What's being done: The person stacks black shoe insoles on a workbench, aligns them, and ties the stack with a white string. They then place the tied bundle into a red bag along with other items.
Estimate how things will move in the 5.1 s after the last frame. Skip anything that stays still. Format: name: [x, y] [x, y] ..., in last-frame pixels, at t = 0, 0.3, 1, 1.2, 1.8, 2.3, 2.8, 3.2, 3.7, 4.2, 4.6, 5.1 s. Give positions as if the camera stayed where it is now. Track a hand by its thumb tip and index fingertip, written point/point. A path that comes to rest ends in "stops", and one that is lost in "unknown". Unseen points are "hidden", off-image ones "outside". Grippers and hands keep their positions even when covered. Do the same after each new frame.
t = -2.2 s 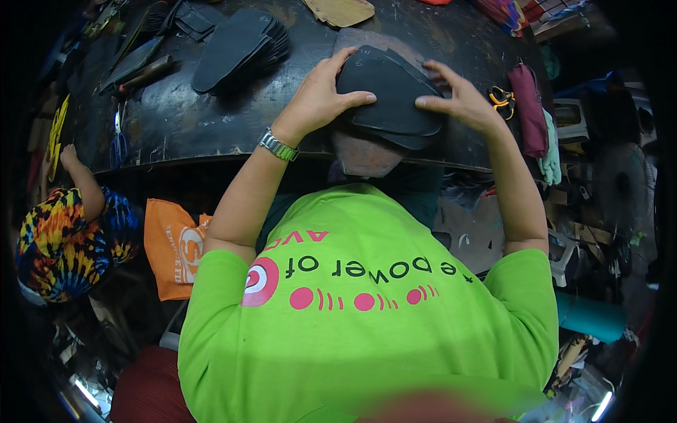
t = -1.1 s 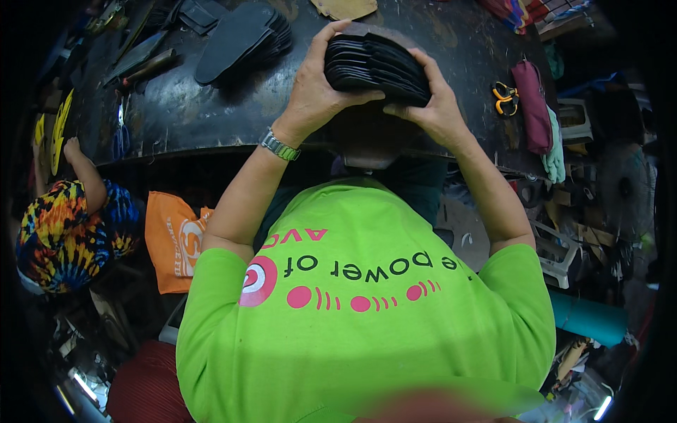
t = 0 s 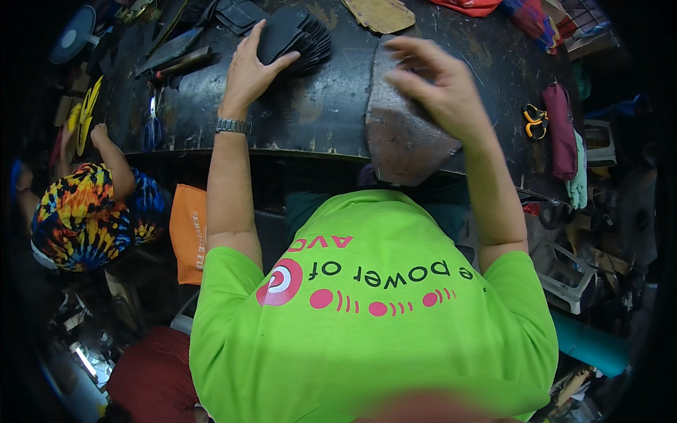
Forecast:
batch of black and teal insoles: [286, 37] [274, 31] [287, 34] [282, 34] [273, 32] [209, 49] [285, 60] [454, 63] hidden hidden hidden hidden
batch of black insoles: hidden hidden hidden hidden hidden [286, 50] [286, 50] [286, 50] [286, 50] [297, 40] [286, 32] [280, 27]
left hand: [295, 57]/[264, 21] [274, 45]/[259, 23] [292, 60]/[267, 25] [287, 58]/[263, 25] [276, 50]/[258, 25] [228, 67]/[226, 53] [303, 85]/[322, 67] [392, 88]/[378, 38] [389, 88]/[386, 32] [295, 64]/[282, 34] [276, 46]/[274, 36] [268, 42]/[270, 40]
right hand: [391, 81]/[391, 48] [301, 67]/[321, 41] [293, 59]/[324, 25] [295, 60]/[319, 21] [315, 55]/[323, 34] [274, 90]/[276, 47] [320, 124]/[308, 66] [485, 82]/[481, 62] [464, 93]/[488, 65] [336, 82]/[340, 49] [316, 66]/[327, 46] [319, 65]/[340, 40]

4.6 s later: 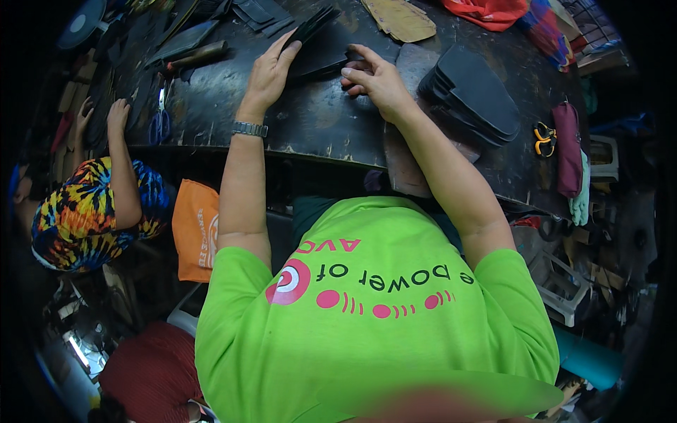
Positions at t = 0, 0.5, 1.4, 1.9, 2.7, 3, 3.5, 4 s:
batch of black insoles: [309, 30] [302, 25] [315, 33] [314, 28] [304, 48] [354, 65] [474, 90] hidden
left hand: [297, 44]/[294, 32] [290, 40]/[289, 37] [310, 55]/[300, 31] [302, 48]/[296, 30] [308, 61]/[284, 28] [336, 50]/[329, 24] [352, 69]/[342, 29] [300, 57]/[297, 38]
right hand: [339, 69]/[349, 47] [342, 69]/[363, 42] [324, 82]/[339, 31] [325, 81]/[341, 41] [324, 50]/[330, 54] [382, 84]/[382, 48] [495, 91]/[490, 61] [409, 113]/[407, 83]

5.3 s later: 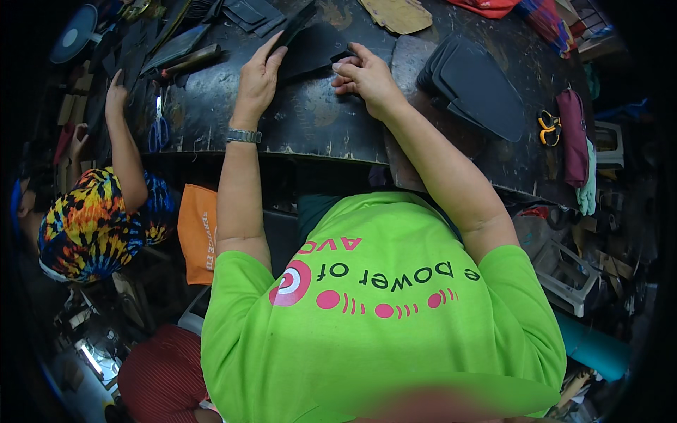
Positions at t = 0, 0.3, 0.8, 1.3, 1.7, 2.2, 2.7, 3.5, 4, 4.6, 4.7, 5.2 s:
stack of black insoles: [472, 87] [472, 87] [471, 85] [471, 84] [467, 95] [420, 81] [421, 81] [426, 78] [423, 77] [399, 67] [398, 66] [426, 71]
batch of black and teal insoles: [296, 26] [243, 30] [487, 69] hidden hidden hidden hidden hidden hidden hidden hidden hidden
thin batch of black insoles: [315, 53] [315, 53] [315, 53] [315, 53] [315, 53] [315, 53] [315, 53] [313, 49] [300, 59] [398, 86] hidden hidden
left hand: [278, 48]/[274, 36] [242, 50]/[245, 46] [422, 105]/[428, 63] [462, 76]/[432, 37] [453, 104]/[441, 57] [414, 130]/[380, 20] [414, 134]/[380, 28] [316, 59]/[298, 31] [302, 61]/[278, 42] [398, 89]/[373, 53] [399, 90]/[370, 56] [376, 105]/[367, 70]
right hand: [332, 66]/[350, 46] [293, 100]/[315, 30] [497, 82]/[491, 56] [483, 100]/[492, 52] [483, 117]/[490, 74] [436, 131]/[457, 41] [427, 125]/[447, 33] [435, 120]/[453, 38] [437, 122]/[454, 46] [414, 63]/[450, 33] [429, 69]/[450, 38] [439, 111]/[463, 30]

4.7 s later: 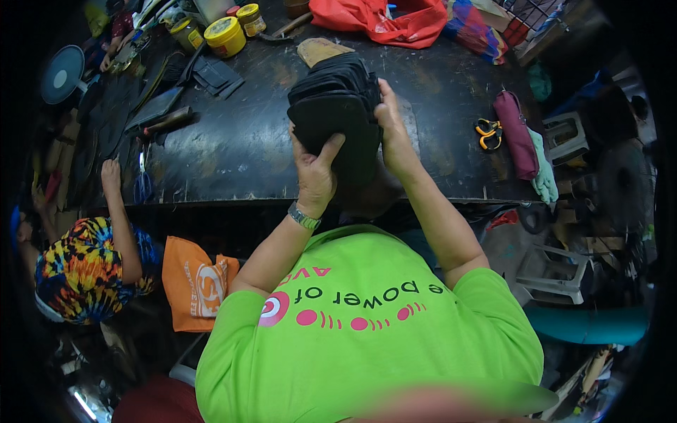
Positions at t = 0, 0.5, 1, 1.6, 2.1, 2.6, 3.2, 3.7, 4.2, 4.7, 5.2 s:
stack of black insoles: [338, 114] [361, 114] [360, 131] [359, 134] [363, 126] [359, 131] [351, 137] [364, 136] [338, 131] [269, 140] [248, 138]
red fabric bag: [379, 20] [379, 20] [379, 20] [379, 20] [379, 20] [379, 20] [379, 20] [379, 20] [379, 20] [379, 20] [381, 5]
left hand: [340, 135]/[313, 109] [323, 152]/[311, 122] [320, 108]/[329, 84] [359, 185]/[314, 100] [363, 177]/[317, 93] [357, 178]/[319, 99] [354, 181]/[314, 96] [328, 158]/[296, 72] [327, 177]/[319, 125] [254, 152]/[269, 133] [242, 158]/[245, 137]
right hand: [361, 112]/[382, 78] [374, 146]/[390, 69] [383, 170]/[380, 87] [381, 165]/[377, 89] [377, 163]/[391, 85] [373, 173]/[378, 85] [371, 167]/[361, 89] [378, 156]/[376, 91] [347, 146]/[348, 100] [309, 156]/[318, 101] [384, 40]/[394, 15]

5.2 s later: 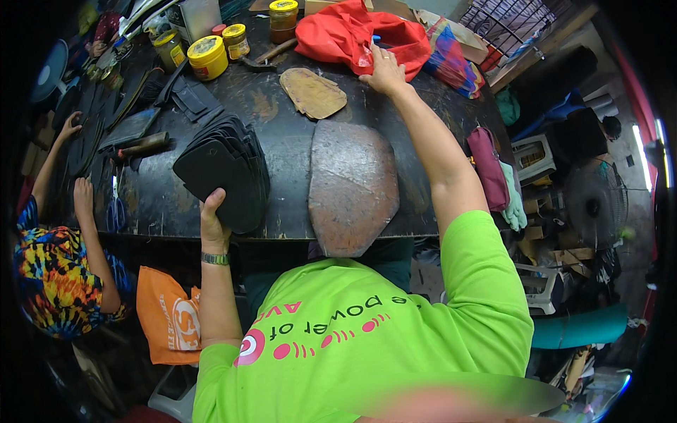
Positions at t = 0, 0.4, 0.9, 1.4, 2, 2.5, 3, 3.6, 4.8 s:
stack of black insoles: [224, 171] [225, 172] [224, 174] [223, 174] [224, 173] [222, 173] [224, 174] [243, 197] [233, 217]
red fabric bag: [362, 40] [358, 55] [356, 65] [349, 60] [346, 61] [346, 62] [359, 104] stops
white string: hidden hidden hidden hidden hidden hidden [334, 87] [317, 188] [281, 188]
left hand: [219, 192]/[221, 169] [218, 194]/[220, 171] [216, 196]/[218, 174] [214, 196]/[219, 177] [217, 198]/[221, 177] [214, 196]/[221, 177] [209, 193]/[219, 175] [196, 219]/[230, 191] [240, 216]/[253, 188]
right hand: [361, 75]/[373, 50] [376, 101]/[373, 96] [372, 49]/[378, 57] [286, 51]/[283, 27] [348, 42]/[345, 42] [342, 37]/[341, 34] [356, 113]/[352, 110] [325, 187]/[323, 176] [289, 193]/[285, 191]

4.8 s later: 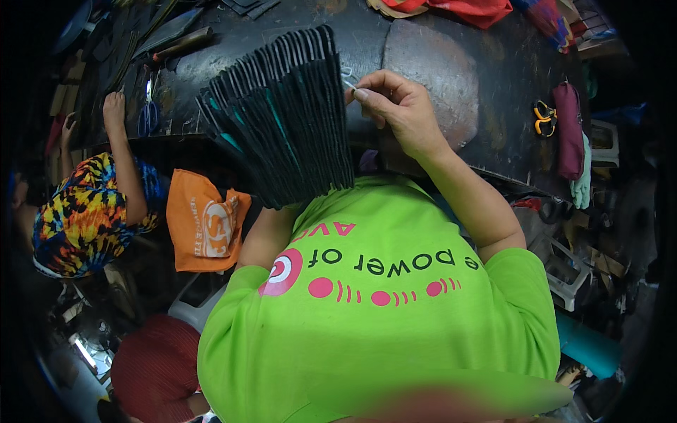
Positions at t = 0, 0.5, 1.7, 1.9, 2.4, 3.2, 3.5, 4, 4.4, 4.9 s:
stack of black insoles: [284, 116] [283, 125] [282, 147] [289, 137] [287, 124] [286, 104] [376, 140] [396, 138] [406, 98] [426, 94]
white string: [349, 87] [368, 102] [365, 129] [363, 116] [365, 115] [444, 109] [453, 115] [465, 124] [474, 131] [487, 104]
white string: hidden hidden [427, 87] [429, 60] [376, 51] [473, 42] [366, 23] stops
left hand: [293, 115]/[312, 85] [283, 117]/[316, 90] [292, 139]/[331, 117] [288, 128]/[339, 104] [275, 114]/[321, 81] [237, 134]/[275, 90] [323, 166]/[363, 132] [346, 167]/[384, 121] [387, 99]/[397, 83] [421, 85]/[417, 75]
right hand: [358, 93]/[354, 91] [351, 127]/[350, 125] [502, 67]/[496, 63] [498, 67]/[511, 58] [389, 144]/[384, 125] [463, 80]/[462, 76] [404, 121]/[408, 104] [418, 131]/[420, 104] [474, 91]/[470, 89] [496, 110]/[492, 104]

